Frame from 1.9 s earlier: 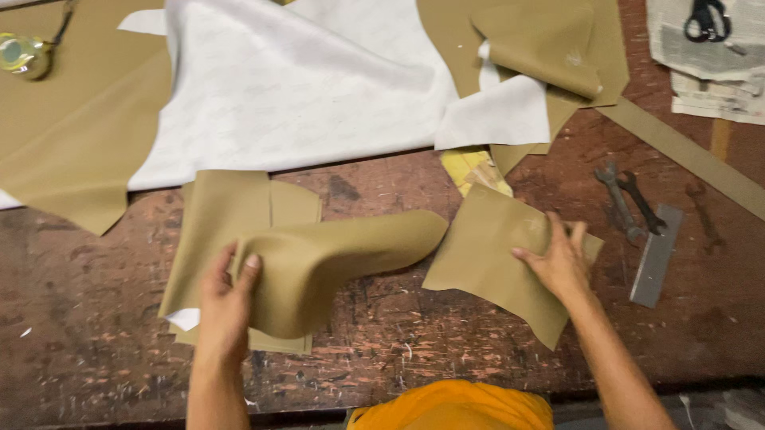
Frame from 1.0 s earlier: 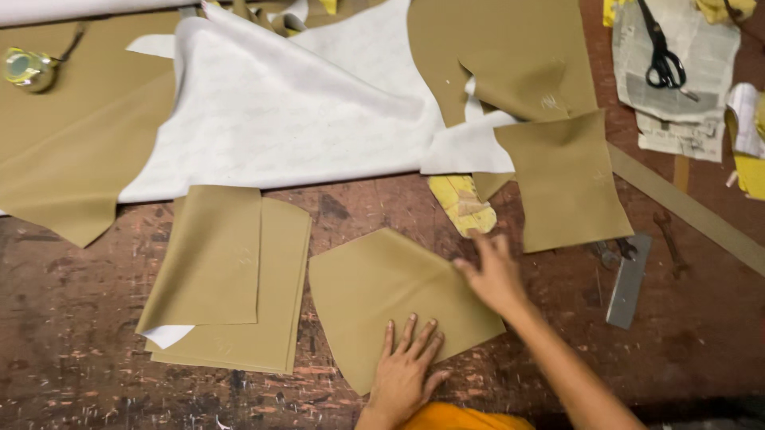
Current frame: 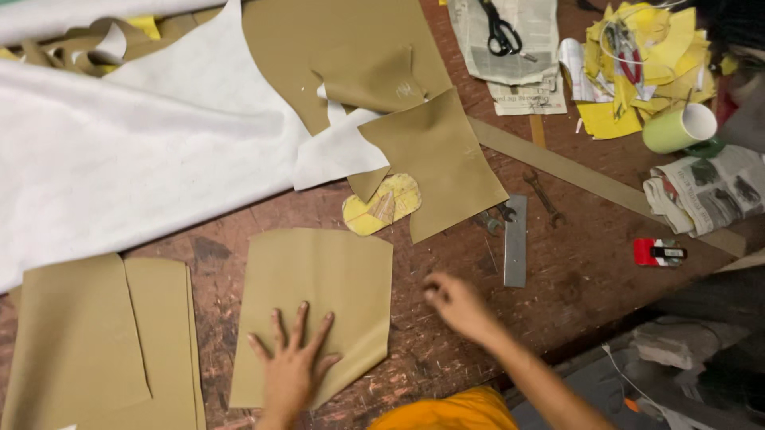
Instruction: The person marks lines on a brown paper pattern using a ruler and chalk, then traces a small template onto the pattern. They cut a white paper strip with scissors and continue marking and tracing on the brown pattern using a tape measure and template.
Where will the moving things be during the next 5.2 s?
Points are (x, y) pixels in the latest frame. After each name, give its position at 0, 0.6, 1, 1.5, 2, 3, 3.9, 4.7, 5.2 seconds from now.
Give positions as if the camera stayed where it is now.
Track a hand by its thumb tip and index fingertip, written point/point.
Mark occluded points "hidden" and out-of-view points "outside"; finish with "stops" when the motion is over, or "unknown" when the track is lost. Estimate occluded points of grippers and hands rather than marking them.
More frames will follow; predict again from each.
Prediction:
tan leather panel with curved edge: (313, 308) (278, 314) (285, 322) (291, 319) (300, 325) (298, 314) (287, 313) (297, 320) (297, 320)
long cardboard strip: (598, 185) (598, 185) (584, 184) (606, 140) (571, 88) (452, 93) (273, 67) stops
large tan leather sheet with white backing: (137, 155) (137, 155) (137, 155) (137, 155) (137, 155) (137, 155) (137, 155) (137, 155) (151, 173)
left hand: (338, 355)/(329, 313) (318, 378)/(315, 342) (311, 387)/(300, 347) (368, 331)/(331, 296) (376, 331)/(338, 299) (381, 340)/(337, 304) (318, 338)/(300, 311) (49, 138)/outside (41, 141)/(37, 133)
right hand: (427, 296)/(424, 284) (521, 218)/(524, 201) (551, 192)/(568, 164) (587, 158)/(615, 130) (541, 99)/(572, 79) (413, 111)/(424, 71) (328, 242)/(320, 220) unknown

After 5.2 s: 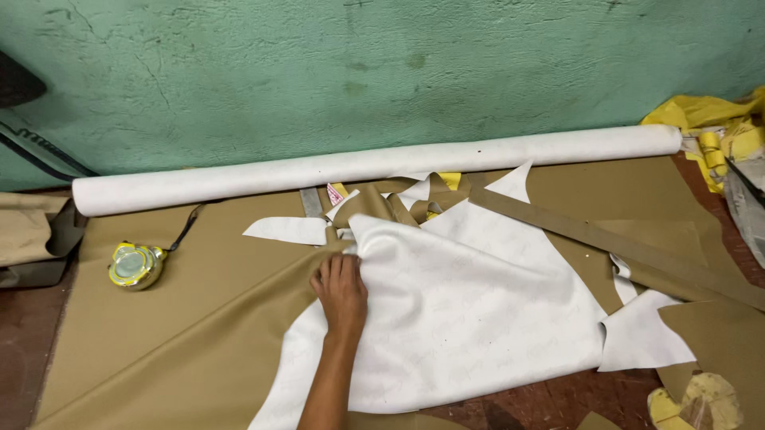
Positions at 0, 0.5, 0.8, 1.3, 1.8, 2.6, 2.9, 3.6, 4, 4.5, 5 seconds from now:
large tan leather sheet with white backing: (436, 313) (471, 376) stops
short cardboard ruler strip: hidden (197, 405) (197, 405) (176, 414) outside outside outside outside outside outside outside
left hand: (356, 267)/(355, 259) outside outside (265, 390)/(261, 372) outside outside outside outside stops

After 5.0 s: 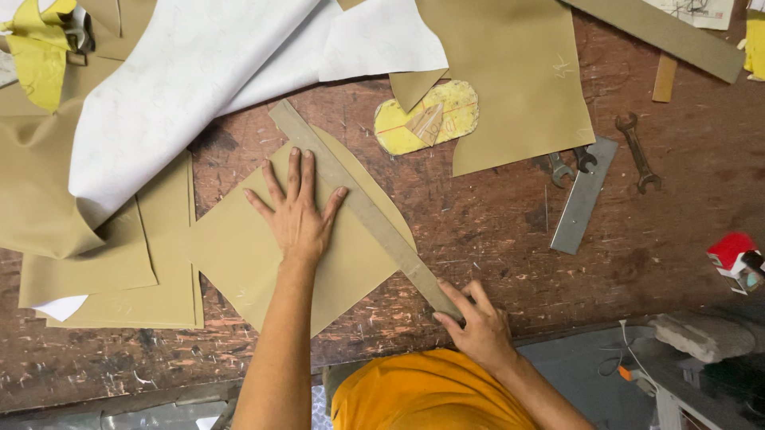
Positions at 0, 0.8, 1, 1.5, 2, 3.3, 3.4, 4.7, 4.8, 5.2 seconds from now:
white chalk stick: hidden hidden hidden hidden hidden (438, 222) (450, 231) (447, 284) stops
left hand: (347, 191)/(308, 152) (346, 190)/(307, 152) (348, 189)/(307, 151) (363, 210)/(307, 149) (382, 237)/(324, 162) (384, 238)/(352, 169) (383, 232)/(350, 168) (377, 209)/(343, 163) stops
right hand: (437, 318)/(440, 284) (435, 318)/(439, 283) (439, 316)/(441, 279) (442, 313)/(428, 266) (448, 308)/(436, 265) (437, 233)/(427, 223) (451, 239)/(439, 231) (432, 290)/(425, 261) stops

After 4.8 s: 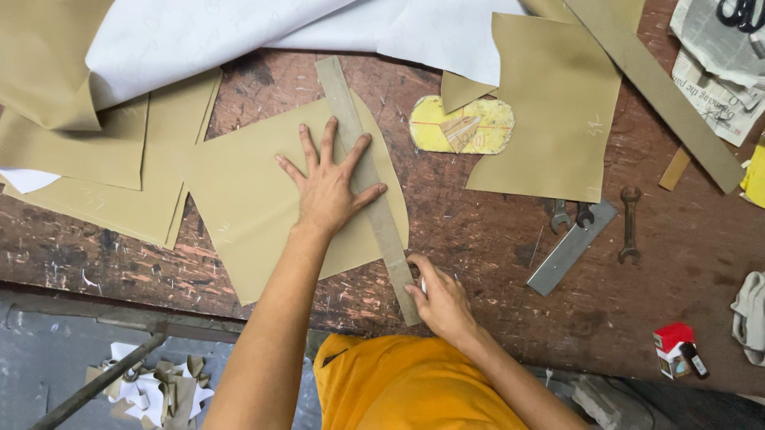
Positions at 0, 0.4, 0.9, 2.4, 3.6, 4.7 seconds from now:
white chalk stick: (423, 285) (424, 285) (424, 286) (434, 271) (356, 96) (361, 102)
right hand: (408, 287)/(410, 258) (409, 288)/(411, 260) (409, 288)/(411, 259) (419, 280)/(412, 249) (361, 100)/(361, 91) (364, 109)/(363, 97)

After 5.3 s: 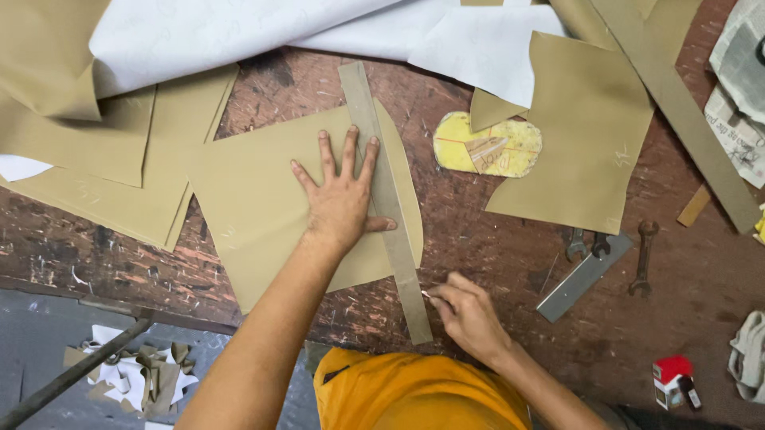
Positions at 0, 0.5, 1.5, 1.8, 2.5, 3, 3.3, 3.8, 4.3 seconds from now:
short cardboard ruler strip: (386, 203) (388, 209) (387, 204) (386, 204) (376, 196) (527, 217) (710, 255) (714, 237) (714, 237)
white chalk stick: (428, 294) (404, 197) (379, 107) (416, 254) (424, 250) (540, 292) (670, 309) (698, 296) (568, 237)
left hand: (392, 234)/(371, 140) (391, 232)/(370, 138) (391, 233)/(372, 140) (393, 233)/(371, 138) (356, 239)/(332, 193) (390, 267)/(377, 218) (392, 272)/(379, 225) (356, 259)/(345, 227) (378, 246)/(363, 205)
right hand: (432, 293)/(427, 288) (409, 204)/(408, 188) (391, 120)/(386, 109) (429, 262)/(419, 251) (394, 283)/(414, 264) (533, 295)/(539, 280) (655, 297)/(661, 290) (716, 275)/(715, 275) (570, 196)/(558, 194)

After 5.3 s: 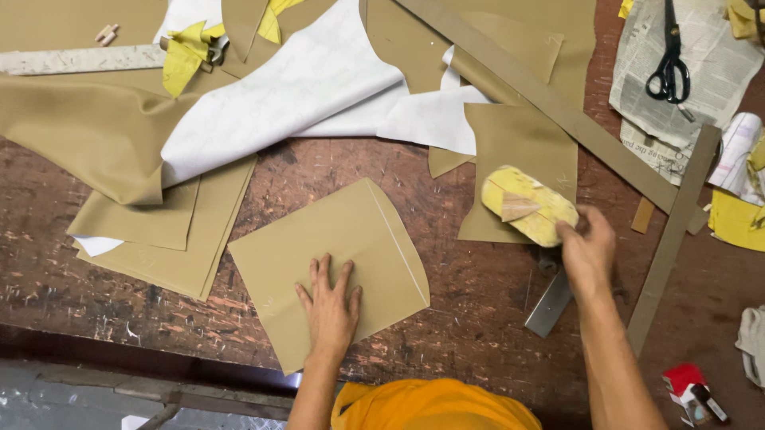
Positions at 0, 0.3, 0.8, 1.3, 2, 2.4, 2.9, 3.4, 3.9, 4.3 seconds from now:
yellow oval template: (530, 205) (565, 228) (399, 248) (367, 243) stops
small beige triangular template: (518, 208) (518, 227) stops
left hand: (357, 292)/(348, 263) (356, 294)/(349, 265) (358, 291)/(344, 263) (371, 261)/(351, 226) (375, 259)/(355, 223) (383, 276)/(356, 223) stops
right hand: (560, 225)/(570, 209) (582, 262)/(593, 252) (427, 278)/(429, 269) (395, 273)/(401, 262) (398, 272)/(399, 250) (397, 273)/(400, 250) (409, 269)/(410, 247) (398, 270)/(396, 239) stops

